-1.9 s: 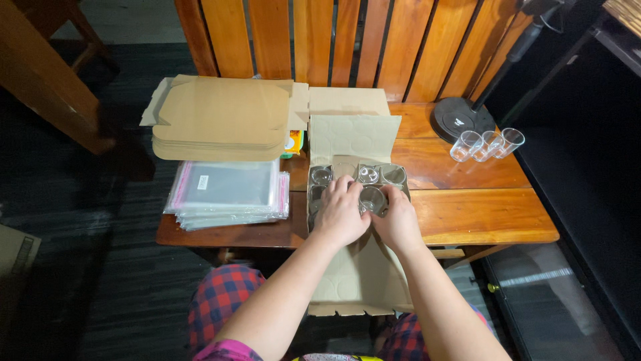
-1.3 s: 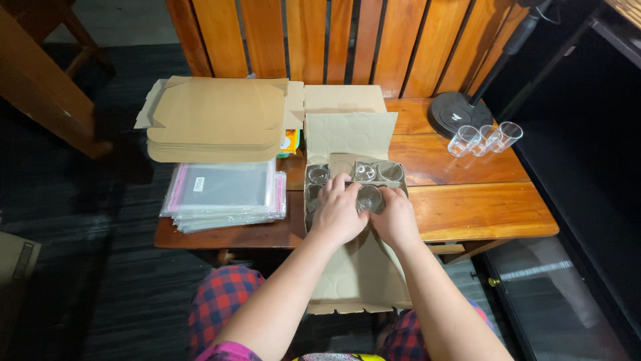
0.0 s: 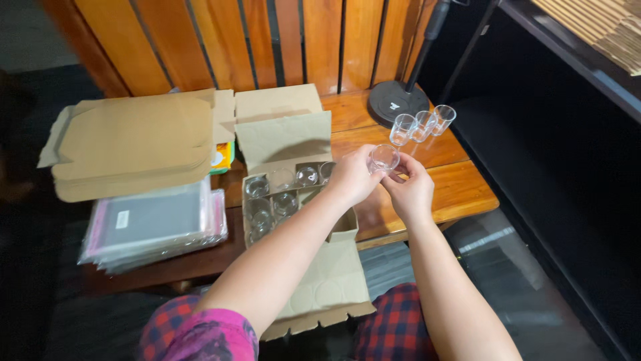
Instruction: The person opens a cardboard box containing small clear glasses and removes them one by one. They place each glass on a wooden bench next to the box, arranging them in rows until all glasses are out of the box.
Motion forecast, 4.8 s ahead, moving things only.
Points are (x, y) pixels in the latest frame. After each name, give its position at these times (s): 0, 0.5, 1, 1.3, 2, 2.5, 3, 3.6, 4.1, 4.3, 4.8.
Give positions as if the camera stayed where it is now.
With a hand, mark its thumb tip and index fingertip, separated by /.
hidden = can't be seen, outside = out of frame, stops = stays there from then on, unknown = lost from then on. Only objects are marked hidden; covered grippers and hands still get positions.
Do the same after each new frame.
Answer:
small clear shot glass: (383, 160) (385, 143) (383, 133) stops
left hand: (382, 173)/(377, 148) (386, 152)/(380, 135) (386, 140)/(380, 125) (385, 138)/(378, 125) (388, 144)/(377, 136) (309, 181)/(302, 164) (273, 246)/(272, 224) (276, 248)/(274, 224) (278, 248)/(274, 223) (278, 248)/(274, 222) (286, 238)/(283, 206)
right hand: (378, 175)/(396, 153) (383, 152)/(398, 138) (380, 140)/(396, 133) (381, 138)/(396, 134) (386, 146)/(393, 142) (356, 168)/(366, 163) (307, 235)/(297, 216) (299, 243)/(294, 219) (294, 247)/(294, 218) (291, 247)/(296, 217) (296, 243)/(301, 204)

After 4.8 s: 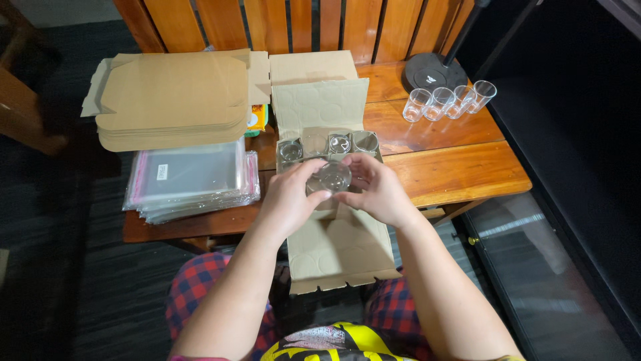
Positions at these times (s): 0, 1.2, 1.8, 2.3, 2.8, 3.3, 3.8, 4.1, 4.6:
small clear shot glass: (332, 179) (479, 143) (485, 124) (485, 118) (487, 113) stops
left hand: (327, 195)/(325, 164) (482, 150)/(473, 134) (490, 125)/(480, 117) (499, 120)/(483, 111) (501, 122)/(486, 111) (359, 135)/(351, 118) (291, 201)/(290, 182) (288, 206)/(285, 189) (289, 203)/(286, 188)
right hand: (335, 200)/(341, 164) (477, 147)/(507, 132) (487, 120)/(512, 112) (489, 113)/(512, 105) (494, 121)/(515, 115) (438, 142)/(448, 137) (341, 186)/(342, 170) (317, 203)/(309, 184) (302, 209)/(304, 183)

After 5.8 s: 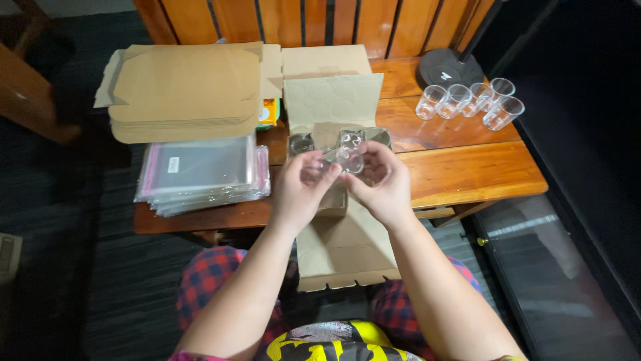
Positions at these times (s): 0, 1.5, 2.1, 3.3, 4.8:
small clear shot glass: (343, 162) (479, 127) (484, 115) stops
left hand: (339, 167)/(321, 156) (495, 138)/(479, 117) (502, 123)/(483, 107) (366, 156)/(358, 139) (325, 175)/(320, 155)
right hand: (340, 177)/(356, 151) (479, 140)/(498, 133) (483, 128)/(500, 119) (458, 132)/(463, 129) (335, 177)/(334, 155)

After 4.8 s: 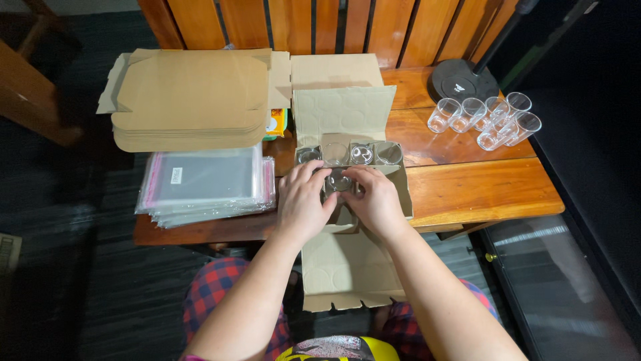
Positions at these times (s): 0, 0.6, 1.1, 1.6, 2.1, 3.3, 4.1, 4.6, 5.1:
small clear shot glass: (338, 182) (338, 181) (337, 182) (335, 182) (362, 169) (482, 144) (477, 135) (480, 135) (474, 136)
left hand: (335, 194)/(329, 173) (336, 194)/(329, 173) (335, 195)/(330, 173) (324, 188)/(328, 176) (343, 168)/(337, 157) (491, 161)/(476, 136) (485, 152)/(465, 138) (488, 152)/(467, 140) (299, 241)/(289, 240)
right hand: (344, 196)/(345, 173) (346, 197)/(345, 177) (346, 198)/(345, 179) (337, 199)/(334, 170) (357, 187)/(374, 153) (485, 159)/(507, 150) (480, 150)/(494, 144) (473, 147)/(488, 147) (492, 150)/(502, 151)

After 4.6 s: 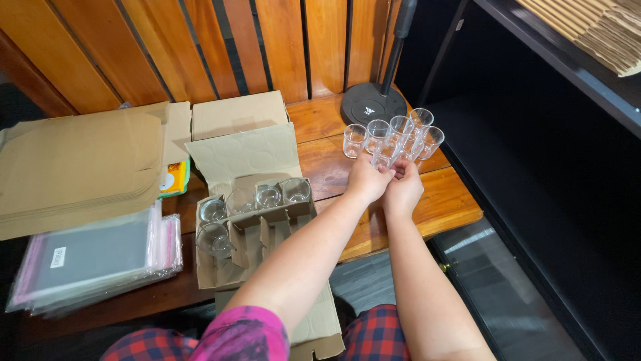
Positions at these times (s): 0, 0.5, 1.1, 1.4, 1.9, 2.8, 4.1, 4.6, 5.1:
small clear shot glass: (213, 240) (213, 240) (213, 240) (213, 240) (213, 240) (213, 240) (215, 239) (216, 237) (221, 223)
left hand: (392, 171)/(374, 160) (184, 309)/(174, 309) outside outside outside outside (193, 272)/(192, 240) (189, 266)/(188, 240) (206, 253)/(200, 215)
right hand: (380, 167)/(395, 164) (397, 168)/(405, 167) (391, 193)/(399, 192) (387, 195)/(396, 192) (380, 197)/(387, 195) (377, 197)/(383, 197) (218, 264)/(218, 229) (216, 260)/(221, 227) (216, 250)/(231, 208)

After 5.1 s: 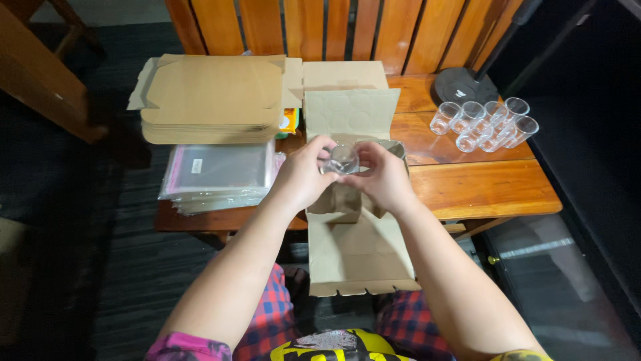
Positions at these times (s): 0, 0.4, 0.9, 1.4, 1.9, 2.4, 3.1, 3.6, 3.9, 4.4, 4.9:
small clear shot glass: (342, 160) (417, 142) (454, 134) (458, 130) (460, 130) (461, 129) (454, 135) stops
left hand: (336, 179)/(334, 148) (411, 157)/(410, 127) (456, 152)/(451, 127) (458, 144)/(448, 125) (460, 144)/(449, 128) (463, 143)/(449, 126) (390, 154)/(387, 140) (370, 183)/(367, 168) (373, 179)/(367, 166) (383, 152)/(384, 147) (384, 155)/(383, 144)
right hand: (340, 180)/(355, 148) (411, 160)/(433, 130) (449, 146)/(476, 133) (453, 143)/(470, 136) (457, 144)/(471, 138) (460, 145)/(466, 148) (429, 158)/(435, 157) (386, 182)/(393, 165) (386, 179)/(394, 162) (412, 158)/(402, 143) (404, 167)/(408, 144)

